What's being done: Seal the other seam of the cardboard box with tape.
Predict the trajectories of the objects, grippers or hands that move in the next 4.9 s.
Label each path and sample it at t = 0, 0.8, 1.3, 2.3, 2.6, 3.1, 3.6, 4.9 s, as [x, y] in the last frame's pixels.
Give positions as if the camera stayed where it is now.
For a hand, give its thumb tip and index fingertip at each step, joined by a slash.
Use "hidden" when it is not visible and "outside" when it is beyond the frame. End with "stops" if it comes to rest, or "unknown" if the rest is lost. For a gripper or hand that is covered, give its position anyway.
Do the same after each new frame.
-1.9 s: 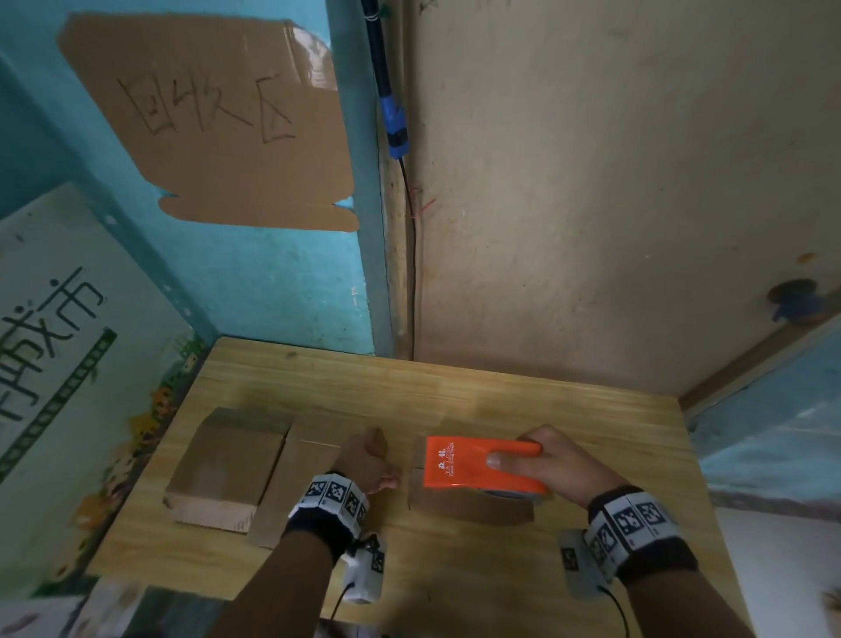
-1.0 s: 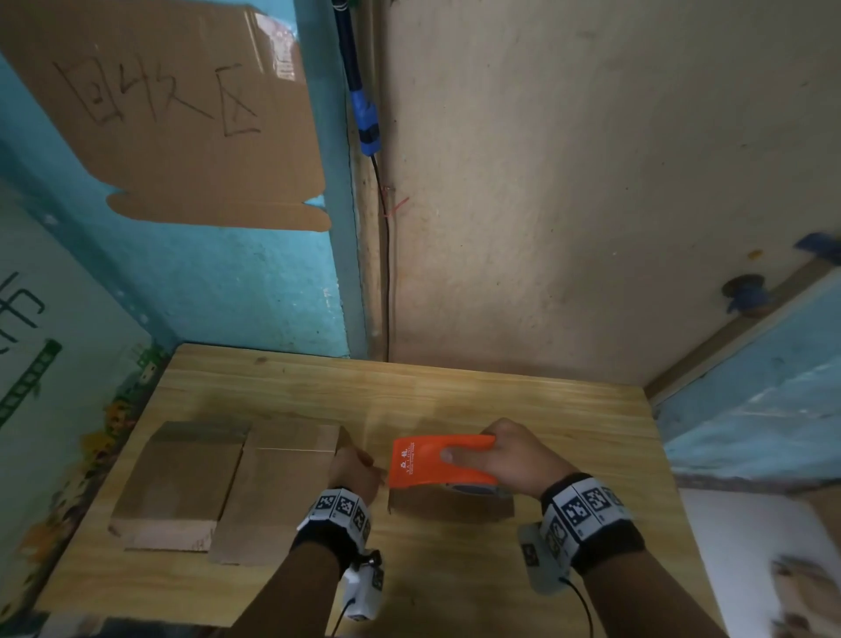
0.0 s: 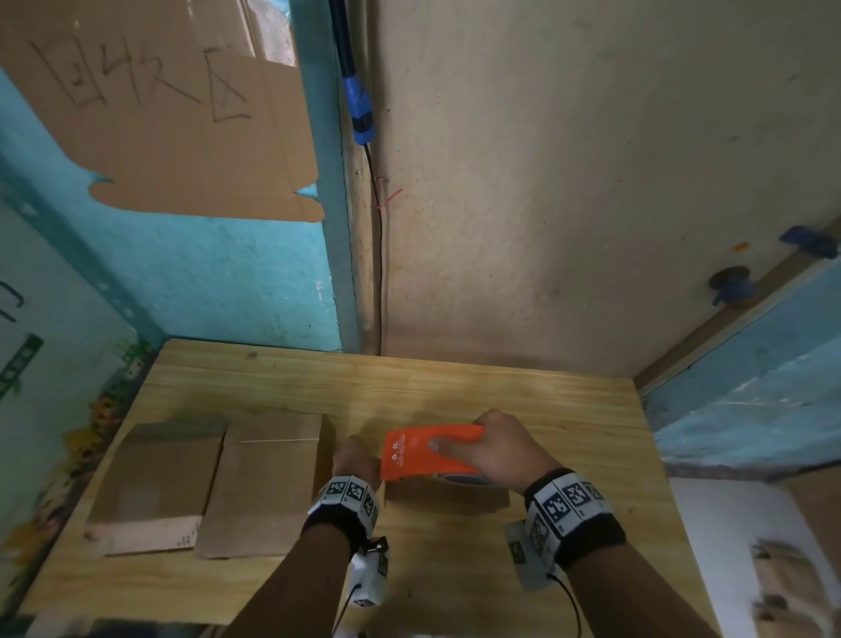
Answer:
orange tape dispenser: [434, 453] [433, 456] [432, 457] [442, 455] [482, 451] [546, 457] [573, 486] [566, 477]
small brown cardboard box: [444, 489] [444, 489] [446, 494] [455, 492] [455, 485] [459, 472] [463, 471] [465, 468]
left hand: [367, 463]/[357, 450] [376, 526]/[380, 514] [401, 540]/[388, 450] [426, 509]/[411, 428] [425, 509]/[413, 423] stops
right hand: [430, 441]/[464, 455] [432, 445]/[462, 452] [430, 444]/[462, 453] [437, 443]/[470, 449] [478, 440]/[515, 453] [549, 455]/[563, 462] [574, 486]/[583, 491] [563, 480]/[575, 469]

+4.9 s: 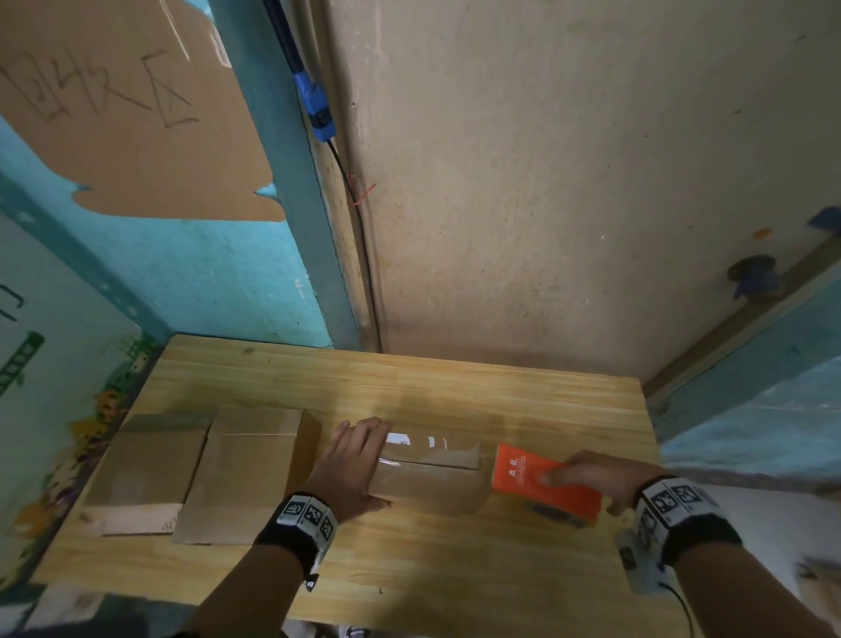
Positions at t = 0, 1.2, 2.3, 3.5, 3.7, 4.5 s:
orange tape dispenser: [544, 483] [550, 481] [555, 490] [579, 490] [583, 496] [515, 473]
right hand: [537, 487]/[559, 474] [534, 484]/[559, 468] [534, 495]/[561, 498] [560, 487]/[590, 495] [559, 491]/[593, 495] [490, 465]/[532, 465]

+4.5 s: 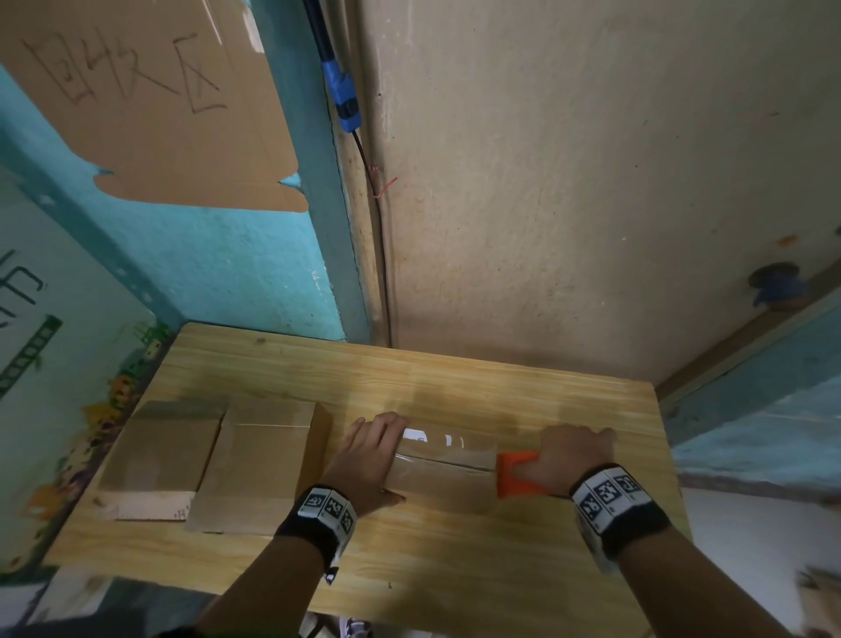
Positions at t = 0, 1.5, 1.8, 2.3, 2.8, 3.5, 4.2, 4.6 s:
orange tape dispenser: [528, 474] [508, 491] [525, 494] [555, 485] [557, 461] [512, 440] [486, 442] [472, 438]
small brown cardboard box: [443, 468] [443, 468] [441, 467] [442, 463] [428, 452] [435, 466] [436, 477] [436, 477]
left hand: [407, 499]/[407, 415] [404, 505]/[409, 419] [403, 506]/[408, 421] [415, 499]/[398, 424] [463, 486]/[438, 414] [451, 453]/[442, 413] [430, 412]/[445, 411] [413, 418]/[432, 416]
right hand: [504, 464]/[545, 466] [510, 473]/[517, 483] [502, 477]/[539, 494] [552, 462]/[573, 508] [557, 440]/[568, 489] [512, 423]/[535, 468] [477, 431]/[512, 461] [464, 429]/[492, 452]

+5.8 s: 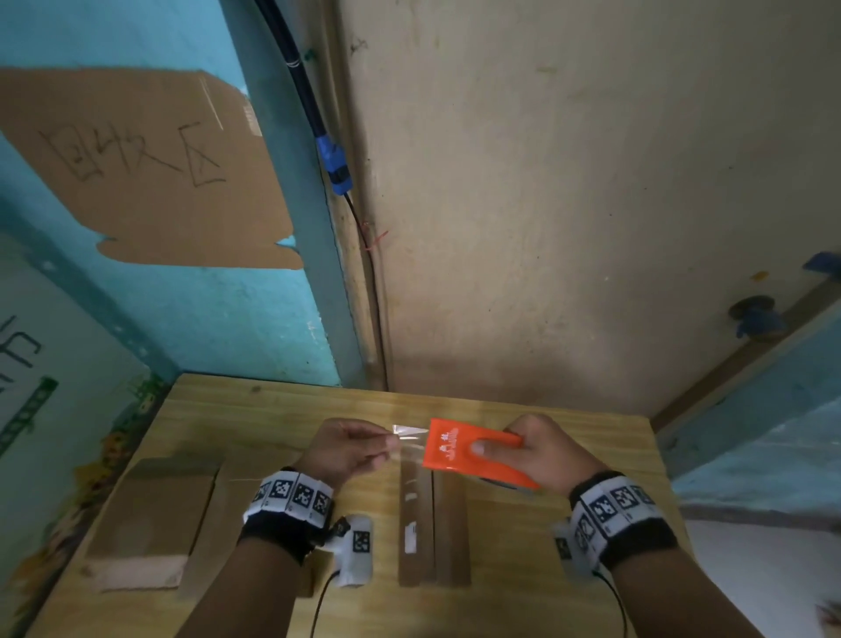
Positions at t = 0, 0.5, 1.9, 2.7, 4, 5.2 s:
orange tape dispenser: [478, 453] [518, 451] [514, 452] [515, 461] [517, 461] [498, 483]
small brown cardboard box: [434, 518] [434, 518] [434, 518] [434, 518] [426, 541] [434, 536]
left hand: [394, 445]/[392, 444] [373, 455]/[373, 452] [389, 462]/[390, 465] [391, 476]/[375, 463] [459, 514]/[413, 433] [464, 516]/[437, 435]
right hand: [474, 446]/[516, 469] [511, 441]/[544, 464] [506, 442]/[535, 468] [504, 449]/[532, 478] [510, 453]/[538, 472] [482, 476]/[518, 486]

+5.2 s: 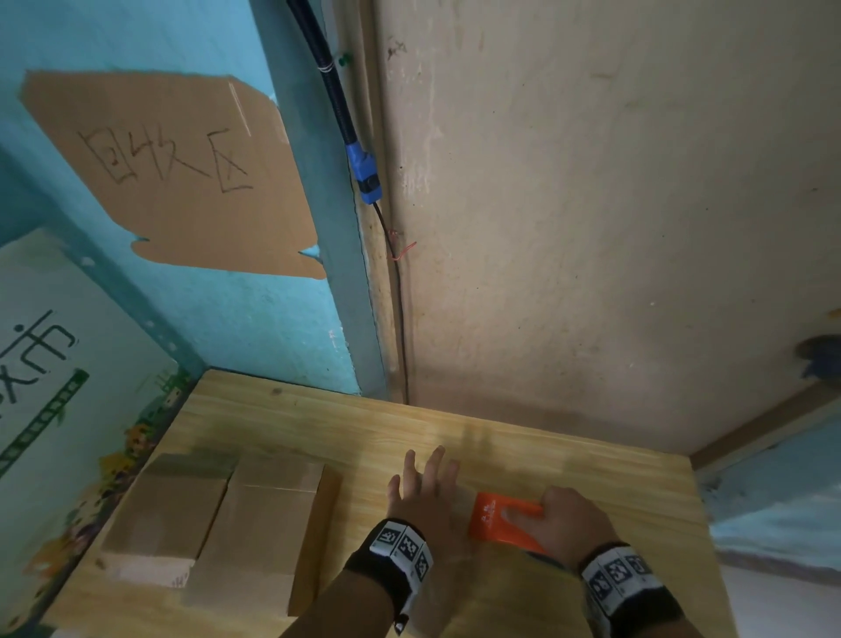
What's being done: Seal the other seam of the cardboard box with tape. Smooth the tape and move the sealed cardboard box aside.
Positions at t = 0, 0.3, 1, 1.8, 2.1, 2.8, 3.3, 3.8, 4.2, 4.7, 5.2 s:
orange tape dispenser: [515, 524] [509, 526] [540, 533] [565, 566] stops
small brown cardboard box: [444, 563] [445, 564] [439, 563] [423, 559] [428, 559] [436, 560] [441, 558] [434, 558] [429, 559] stops
left hand: [477, 550]/[455, 458] [471, 556]/[460, 461] [453, 508]/[439, 443] [428, 484]/[440, 481] [427, 481]/[437, 482] [427, 481]/[409, 470] [428, 479]/[433, 486] [429, 479]/[433, 489] [426, 479]/[429, 495] [427, 482]/[425, 503] [422, 482]/[421, 502]
right hand: [499, 509]/[538, 523] [498, 511]/[546, 540] [511, 528]/[539, 544] [442, 503]/[436, 480] [446, 503]/[449, 485] [471, 500]/[481, 505] [471, 487]/[468, 513] [452, 500]/[469, 521] [442, 503]/[466, 511] [456, 500]/[469, 512] [455, 500]/[464, 511]

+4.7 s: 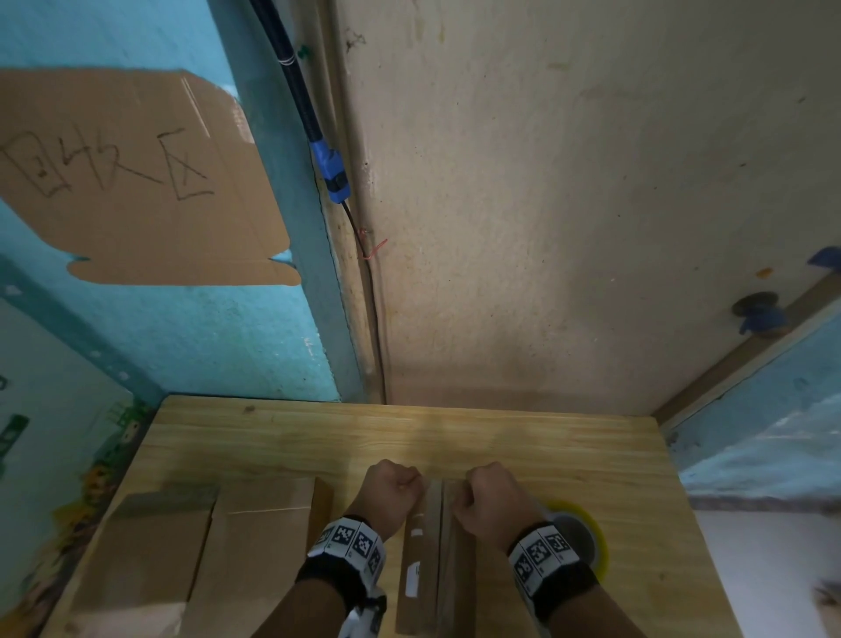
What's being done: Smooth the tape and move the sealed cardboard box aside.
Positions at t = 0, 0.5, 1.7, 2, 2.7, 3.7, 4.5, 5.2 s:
small brown cardboard box: [438, 556] [438, 559] [439, 560] [439, 559] [439, 560] [439, 560] [455, 530] [428, 482]
left hand: [423, 479]/[424, 500] [419, 479]/[420, 499] [427, 477]/[421, 488] [426, 482]/[427, 476] [389, 501]/[376, 473] [393, 518]/[392, 515] [410, 528]/[394, 497] [403, 515]/[385, 457]
right hand: [454, 492]/[469, 501] [454, 492]/[464, 501] [457, 494]/[460, 486] [460, 493]/[462, 477] [468, 500]/[471, 466] [475, 513]/[476, 496] [433, 519]/[481, 479] [454, 502]/[478, 459]

